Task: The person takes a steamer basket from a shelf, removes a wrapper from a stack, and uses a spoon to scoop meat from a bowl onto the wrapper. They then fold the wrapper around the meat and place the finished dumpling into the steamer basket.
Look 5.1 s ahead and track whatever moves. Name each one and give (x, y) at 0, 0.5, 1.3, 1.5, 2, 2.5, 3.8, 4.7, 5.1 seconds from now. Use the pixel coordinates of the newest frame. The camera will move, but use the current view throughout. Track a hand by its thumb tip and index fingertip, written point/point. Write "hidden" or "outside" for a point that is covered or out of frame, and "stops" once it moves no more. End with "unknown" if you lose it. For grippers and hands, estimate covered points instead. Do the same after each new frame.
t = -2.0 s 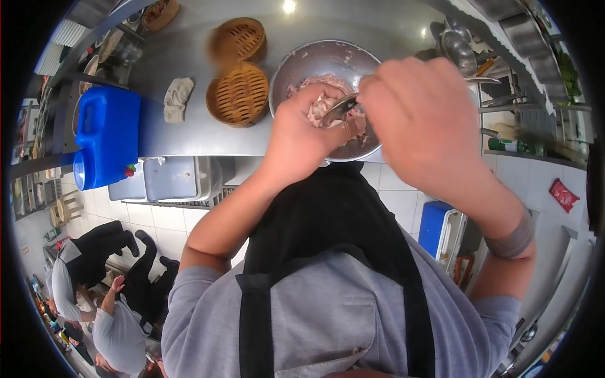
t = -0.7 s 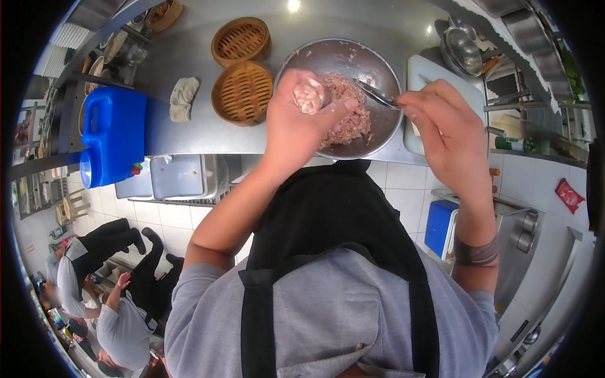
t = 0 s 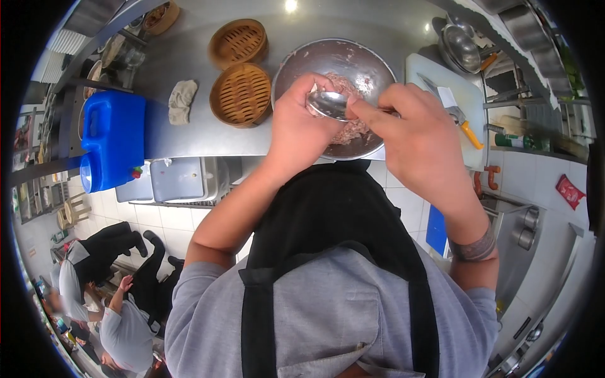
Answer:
metal spoon: (338, 107) (346, 106) (370, 115) (350, 106) (358, 116) (365, 126) (401, 90) (350, 117) (356, 118)
meat dumpling in wrapper: (318, 100) (314, 103) (303, 87) (315, 78) (344, 98) (343, 115) (309, 88) (317, 109) (322, 109)
left hand: (352, 109)/(339, 94) (350, 115)/(338, 95) (314, 61)/(315, 71) (322, 46)/(335, 63) (381, 104)/(379, 96) (380, 161)/(394, 83) (345, 98)/(329, 86) (345, 123)/(340, 96) (355, 129)/(349, 94)
right hand: (393, 127)/(362, 104) (404, 117)/(373, 102) (408, 122)/(398, 111) (377, 114)/(375, 107) (383, 113)/(383, 105) (375, 117)/(378, 116) (425, 114)/(421, 89) (408, 136)/(382, 122) (410, 132)/(388, 117)

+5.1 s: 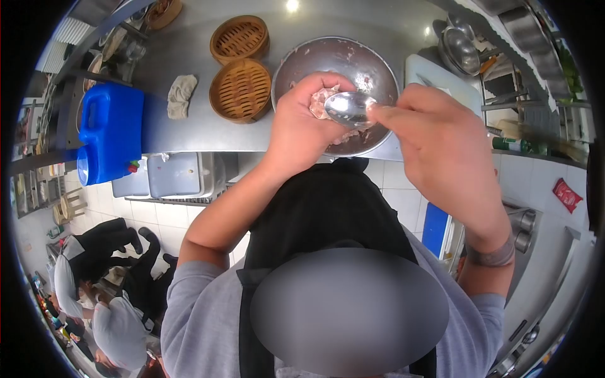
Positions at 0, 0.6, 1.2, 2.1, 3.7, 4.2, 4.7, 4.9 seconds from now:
metal spoon: (357, 110) (383, 89) (349, 105) (393, 121) hidden hidden hidden hidden
meat dumpling in wrapper: (322, 102) (323, 99) (311, 108) (273, 103) (329, 106) (396, 136) (449, 168) (434, 193)
left hand: (355, 122)/(350, 88) (363, 118)/(351, 101) (346, 118)/(342, 96) (301, 106)/(288, 98) (346, 119)/(341, 100) unknown
right hand: (411, 124)/(389, 109) (424, 101)/(418, 87) (402, 116)/(389, 102) (413, 135)/(411, 123) unknown

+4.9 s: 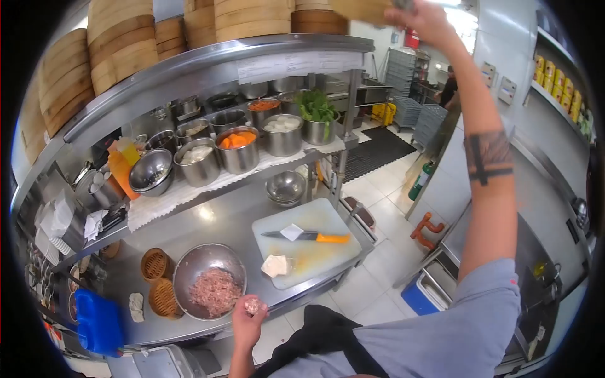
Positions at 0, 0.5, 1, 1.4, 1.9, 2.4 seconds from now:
metal spoon: (403, 5) (370, 238) (351, 260) (357, 254) (359, 236) (436, 184)
meat dumpling in wrapper: (251, 306) (280, 289) (325, 253) (324, 247) (336, 243) (421, 179)
bamboo steamer basket: (361, 9) (345, 219) (331, 247) (329, 248) (339, 245) (423, 181)
left hand: (267, 305)/(260, 299) (293, 289)/(285, 281) (330, 257)/(324, 249) (320, 258)/(309, 243) (320, 295)/(316, 291) (394, 202)/(391, 184)
right hand: (388, 13)/outside (368, 235)/(366, 226) (350, 260)/(341, 250) (354, 260)/(351, 251) (357, 245)/(359, 247) (435, 188)/(435, 189)

